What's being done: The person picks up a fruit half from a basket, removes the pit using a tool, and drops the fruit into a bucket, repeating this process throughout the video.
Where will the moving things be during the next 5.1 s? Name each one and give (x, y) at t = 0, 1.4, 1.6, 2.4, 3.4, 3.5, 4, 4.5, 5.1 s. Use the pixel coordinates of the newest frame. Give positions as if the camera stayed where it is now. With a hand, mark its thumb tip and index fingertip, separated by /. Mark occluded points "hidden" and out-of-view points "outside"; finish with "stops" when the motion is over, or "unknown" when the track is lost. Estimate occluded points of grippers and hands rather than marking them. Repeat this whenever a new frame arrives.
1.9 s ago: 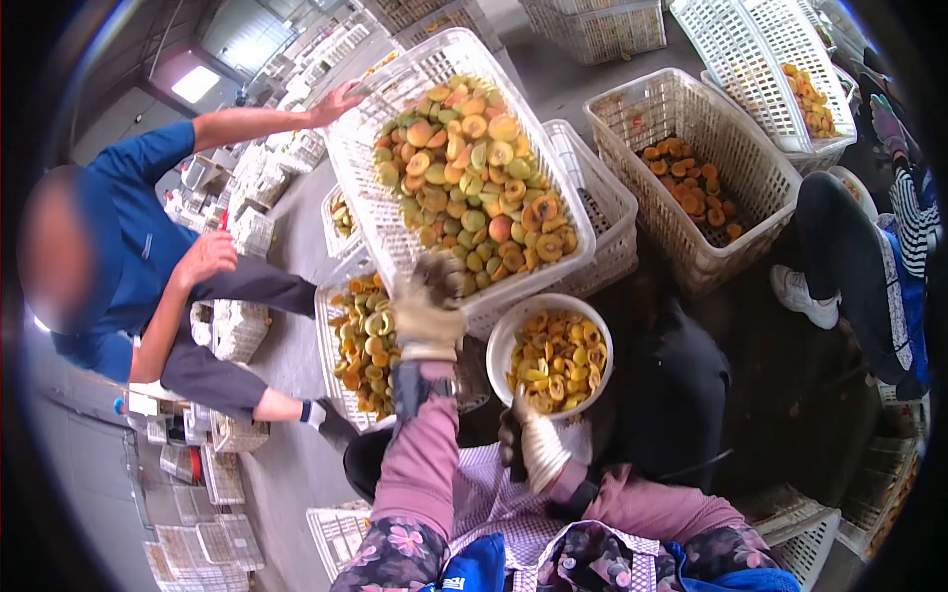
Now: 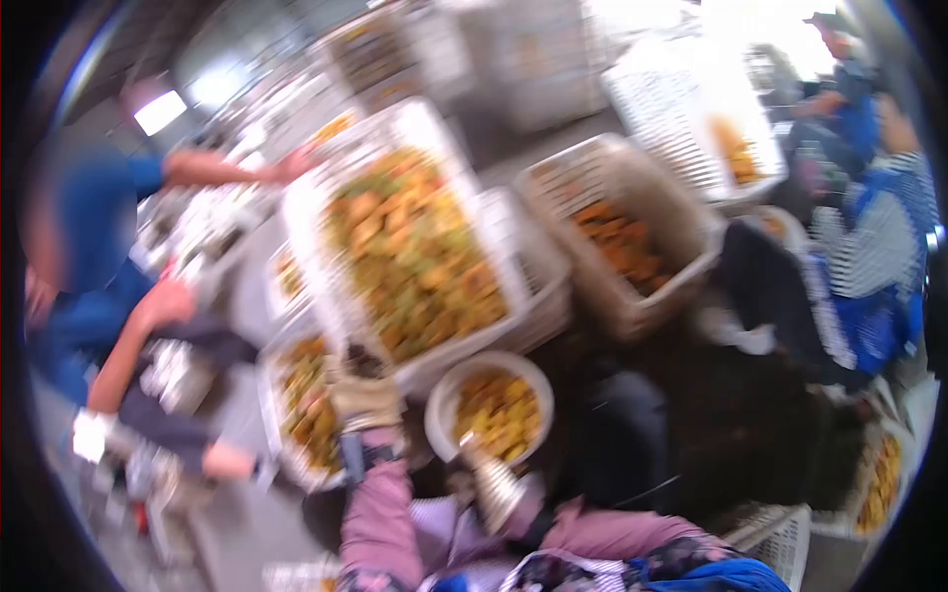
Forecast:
metal pitting tool: (465, 441) hidden hidden hidden hidden hidden hidden (451, 445) (449, 455)
yellow peach half: hidden hidden (416, 331) (426, 430) (447, 432) (448, 432) (448, 432) (434, 434) (438, 444)
left hand: (364, 360)/(345, 348) (419, 345)/(416, 323) (413, 338)/(411, 320) (407, 420)/(428, 414) (428, 426)/(450, 421) (430, 427)/(452, 421) (431, 430)/(452, 423) (410, 427)/(434, 420) (420, 429)/(440, 430)
right hand: (464, 447)/(453, 459) (460, 441)/(453, 456) (458, 448)/(456, 464) (451, 449)/(448, 440) (455, 446)/(453, 431) (457, 445)/(454, 431) (460, 442)/(457, 429) (442, 453)/(444, 444) (443, 463)/(442, 452)

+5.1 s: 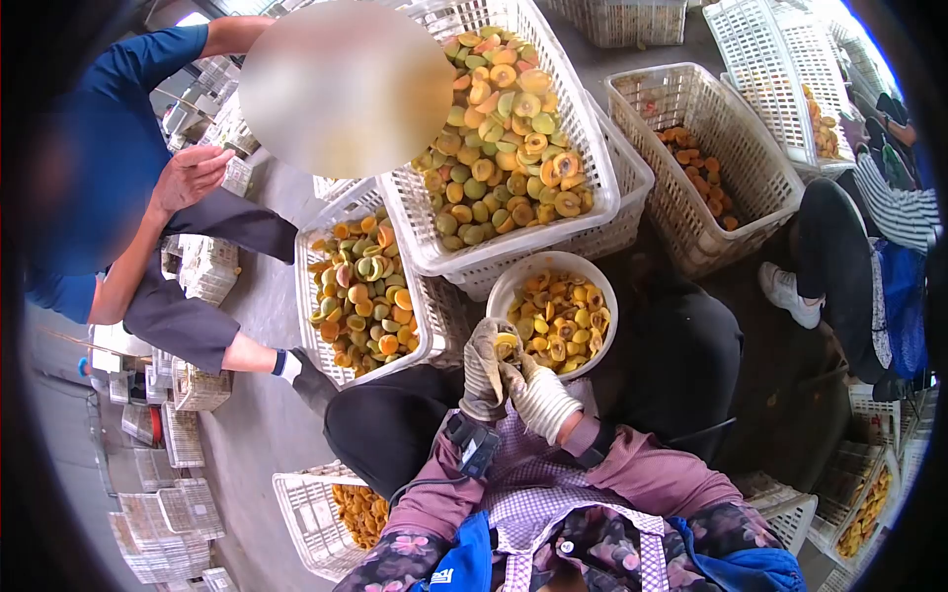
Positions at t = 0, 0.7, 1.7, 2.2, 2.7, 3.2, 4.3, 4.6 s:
metal pitting tool: (512, 360) (541, 330) (529, 341) (554, 336) (545, 331) (527, 352) (534, 347) (538, 333)
yellow peach half: hidden hidden hidden hidden (529, 301) (518, 345) hidden hidden
left hand: (488, 325)/(510, 329) (455, 201)/(459, 197) (501, 237)/(499, 228) (509, 257)/(511, 239) (539, 300)/(537, 289) (493, 317)/(512, 330) (437, 224)/(462, 212) (537, 215)/(532, 203)
right hand: (506, 369)/(503, 355) (544, 332)/(527, 360) (533, 344)/(523, 369) (551, 341)/(536, 364) (548, 335)/(538, 345) (518, 365)/(529, 349) (536, 347)/(523, 378) (538, 335)/(524, 364)

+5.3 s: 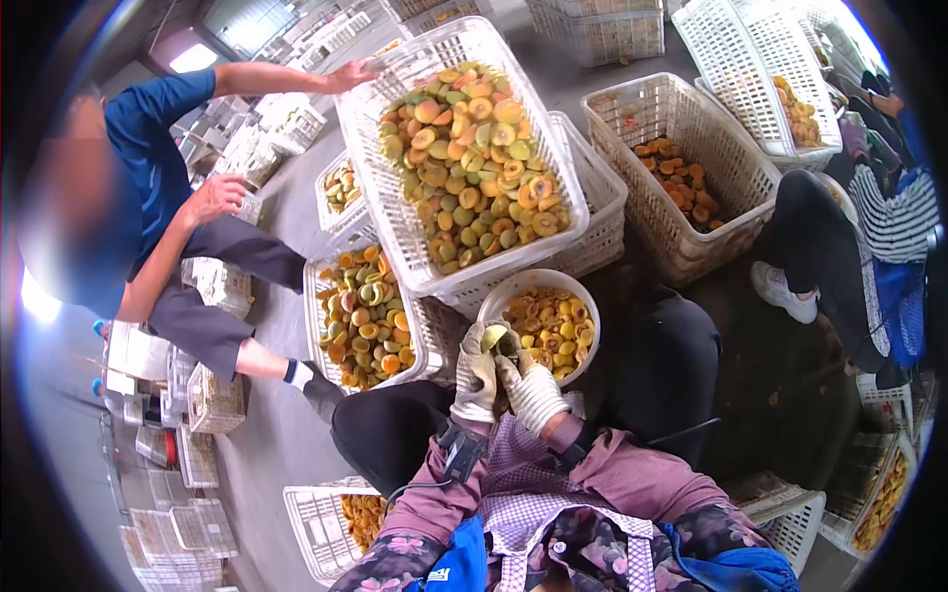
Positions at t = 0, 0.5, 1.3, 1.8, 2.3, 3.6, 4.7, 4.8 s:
metal pitting tool: (505, 351) (499, 357) (500, 371) (489, 391) (500, 351) (502, 357) (500, 372) (498, 373)
green peach half: (493, 337) (490, 347) (487, 360) (485, 380) hidden hidden hidden hidden
green peach half: hidden hidden hidden hidden hidden (490, 344) (484, 362) (484, 362)
left hand: (478, 329)/(499, 324) (487, 342)/(492, 336) (475, 341)/(489, 347) (476, 347)/(488, 366) (457, 237)/(450, 234) (466, 320)/(494, 329) (464, 337)/(484, 350) (466, 336)/(486, 351)
right hand: (503, 358)/(506, 349) (493, 370)/(502, 359) (491, 378)/(503, 371) (475, 398)/(475, 403) (499, 354)/(491, 381) (489, 363)/(495, 357) (488, 381)/(496, 377) (485, 382)/(491, 377)

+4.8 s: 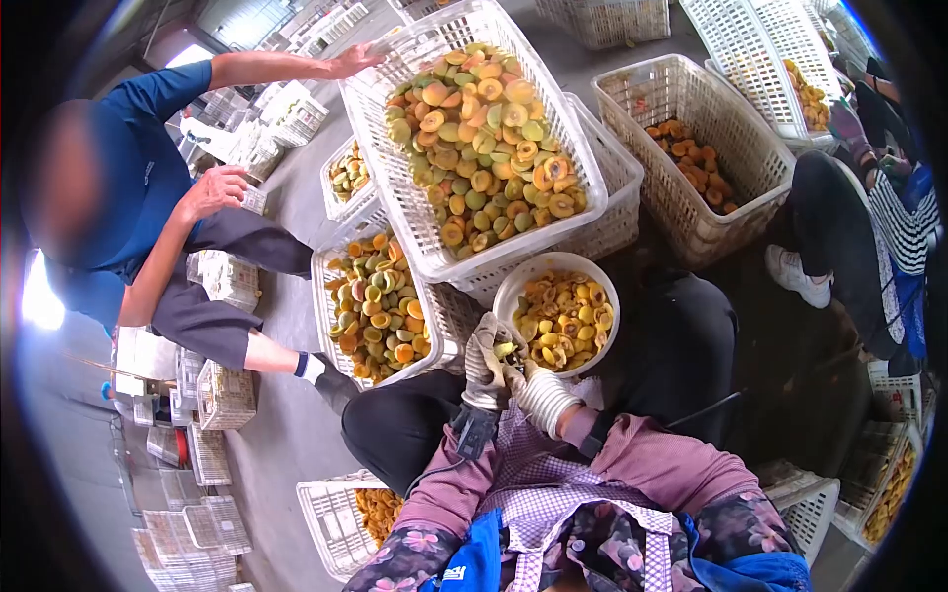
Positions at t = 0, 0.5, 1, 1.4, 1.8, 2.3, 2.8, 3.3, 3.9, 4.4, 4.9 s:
metal pitting tool: (518, 360) (520, 371) (529, 328) (528, 327) (528, 333) (519, 351) (519, 354) (507, 388) (516, 345) (551, 329) (554, 326)
yellow-green peach half: hidden hidden hidden hidden (517, 317) (508, 341) (511, 344) (507, 378) (498, 335) hidden hidden
left hand: (486, 322)/(507, 338) (493, 323)/(511, 341) (466, 221)/(461, 222) (480, 232)/(471, 217) (493, 307)/(521, 300) (506, 334)/(509, 327) (508, 341)/(507, 324) (502, 329)/(508, 352) (488, 329)/(506, 316) (421, 255)/(404, 242) (520, 104)/(518, 82)
right hand: (506, 370)/(511, 364) (504, 372)/(494, 377) (526, 331)/(517, 359) (523, 331)/(516, 357) (515, 342)/(521, 328) (510, 360)/(514, 354) (510, 365)/(523, 359) (492, 395)/(486, 396) (514, 358)/(513, 361) (538, 331)/(537, 330) (533, 335)/(534, 336)

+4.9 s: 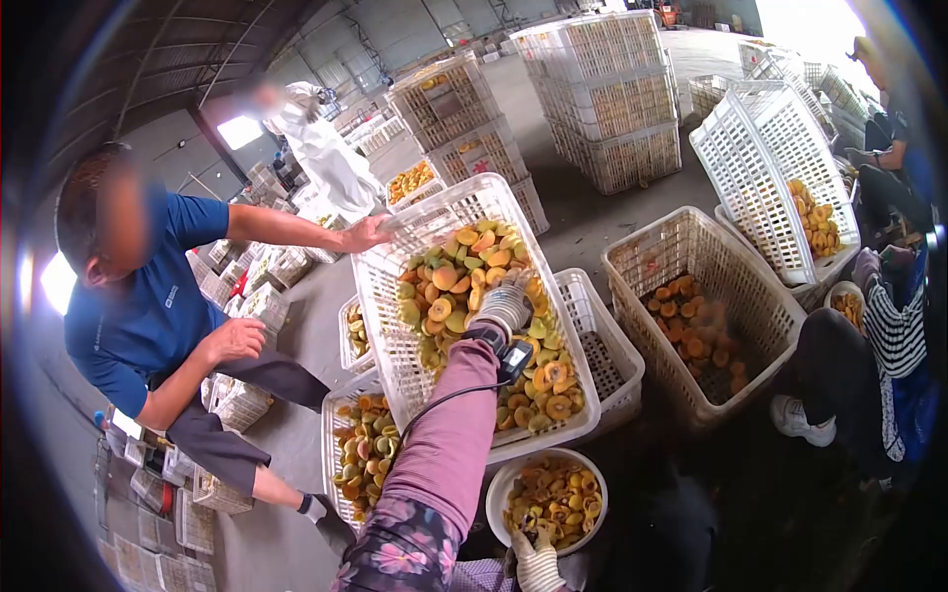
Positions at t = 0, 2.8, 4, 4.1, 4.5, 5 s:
metal pitting tool: (536, 525) (455, 438) (461, 493) (463, 495) (466, 505) (509, 501)
orange peach half: hidden (432, 432) (446, 484) (442, 492) (454, 505) hidden
left hand: (524, 303)/(524, 276) (413, 431)/(430, 420) (425, 484)/(438, 467) (430, 495)/(439, 476) (434, 489)/(460, 491) (501, 401)/(502, 392)
right hand: (515, 534)/(518, 532) (448, 445)/(447, 439) (450, 502)/(471, 480) (451, 506)/(472, 490) (455, 515)/(468, 510) (508, 505)/(500, 524)

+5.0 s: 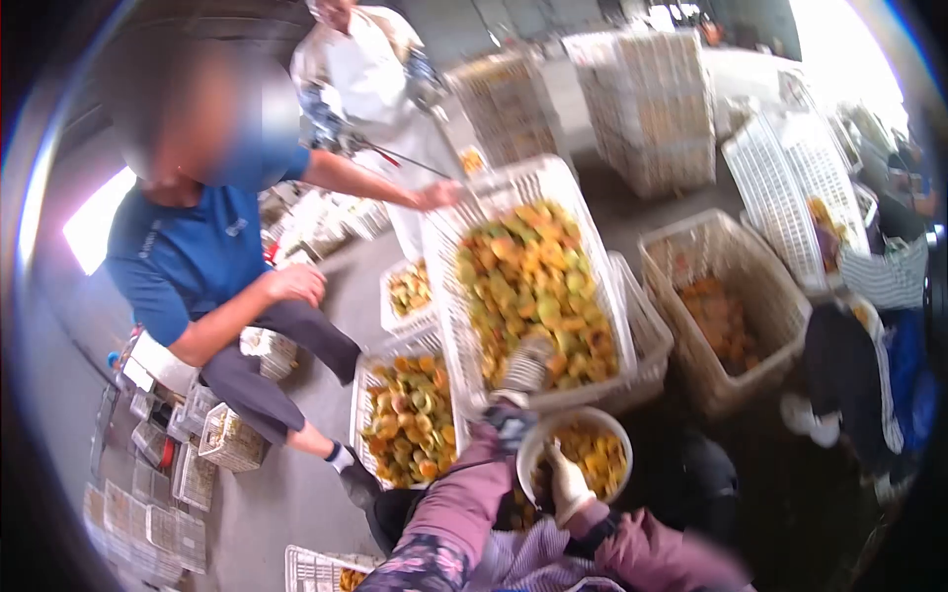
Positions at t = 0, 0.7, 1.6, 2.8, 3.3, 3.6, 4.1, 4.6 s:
metal pitting tool: (552, 441) (547, 436) (528, 453) (539, 467) (563, 435) (546, 449) (529, 464) (553, 453)
yellow peach half: hidden (536, 422) (517, 442) (425, 405) hidden hidden hidden hidden
orange peach half: hidden hidden hidden hidden (538, 364) (538, 434) (526, 451) hidden
left hand: (547, 356)/(549, 348) (518, 420)/(534, 407) (499, 430)/(519, 432) (437, 395)/(457, 385) (529, 363)/(535, 356) (526, 416)/(540, 416) (518, 424)/(523, 440) (506, 367)/(508, 358)
right hand: (551, 445)/(542, 464) (535, 439)/(544, 421) (520, 461)/(529, 453) (534, 471)/(527, 488) (557, 441)/(547, 446) (537, 454)/(547, 447) (519, 474)/(527, 469) (549, 457)/(538, 474)

